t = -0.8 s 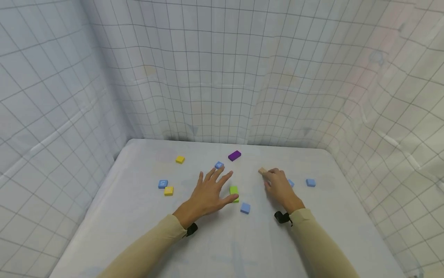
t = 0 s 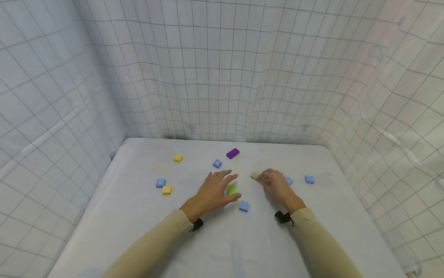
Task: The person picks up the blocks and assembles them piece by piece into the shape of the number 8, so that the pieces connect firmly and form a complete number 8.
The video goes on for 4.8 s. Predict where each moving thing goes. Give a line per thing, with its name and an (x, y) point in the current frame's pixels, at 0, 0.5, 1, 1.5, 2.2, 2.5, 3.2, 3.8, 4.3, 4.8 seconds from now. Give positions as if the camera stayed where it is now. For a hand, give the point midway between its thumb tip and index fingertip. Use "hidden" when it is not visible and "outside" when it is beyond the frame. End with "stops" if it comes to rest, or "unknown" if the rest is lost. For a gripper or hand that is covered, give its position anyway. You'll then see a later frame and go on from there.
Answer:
long wooden block: (257, 177) (251, 185) (249, 186) (249, 186) (244, 188) (241, 188) (232, 192) stops
lime green rectangular block: (232, 191) (233, 192) (231, 192) (211, 188) (199, 187) stops
left hand: (232, 185) (231, 193) (226, 193) (207, 190) (197, 187) (205, 187) (223, 192) (221, 192) (220, 191) (216, 176)
right hand: (253, 180) (248, 187) (246, 188) (246, 189) (241, 190) (237, 191) (228, 193) stops

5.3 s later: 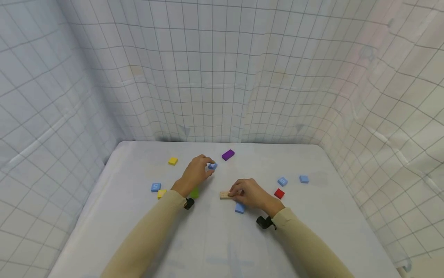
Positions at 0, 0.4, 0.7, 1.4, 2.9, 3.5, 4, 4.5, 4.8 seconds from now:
blue square block: (213, 166) (212, 165) (212, 165) (213, 168) (214, 182) stops
left hand: (207, 168) (208, 164) (209, 166) (208, 168) (209, 183) stops

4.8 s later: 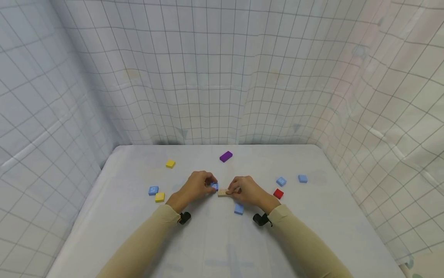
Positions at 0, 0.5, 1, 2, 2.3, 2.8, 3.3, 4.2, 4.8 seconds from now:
blue square block: (239, 209) (239, 209) (239, 209) (238, 210) (232, 212) (226, 209) (217, 204) (215, 200) (215, 200)
left hand: (209, 187) (209, 186) (212, 191) (227, 212) (224, 213) (217, 210) (209, 204) (208, 200) (208, 199)

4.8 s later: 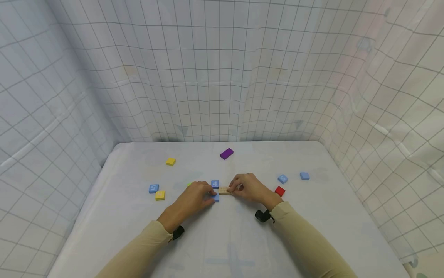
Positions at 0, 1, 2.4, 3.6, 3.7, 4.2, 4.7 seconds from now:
right hand: (223, 192) (223, 192) (229, 190) (259, 190) (262, 190) (267, 192) (269, 193)

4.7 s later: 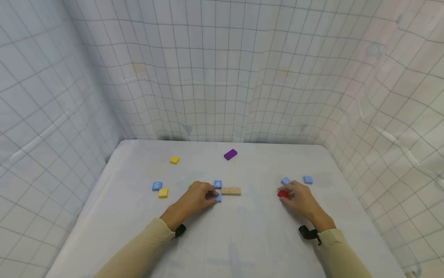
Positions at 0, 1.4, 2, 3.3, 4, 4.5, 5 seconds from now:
red square block: (282, 194) (278, 194) (270, 191) (251, 185) (245, 185) stops
right hand: (272, 195) (270, 198) (263, 196) (243, 188) (239, 187) stops

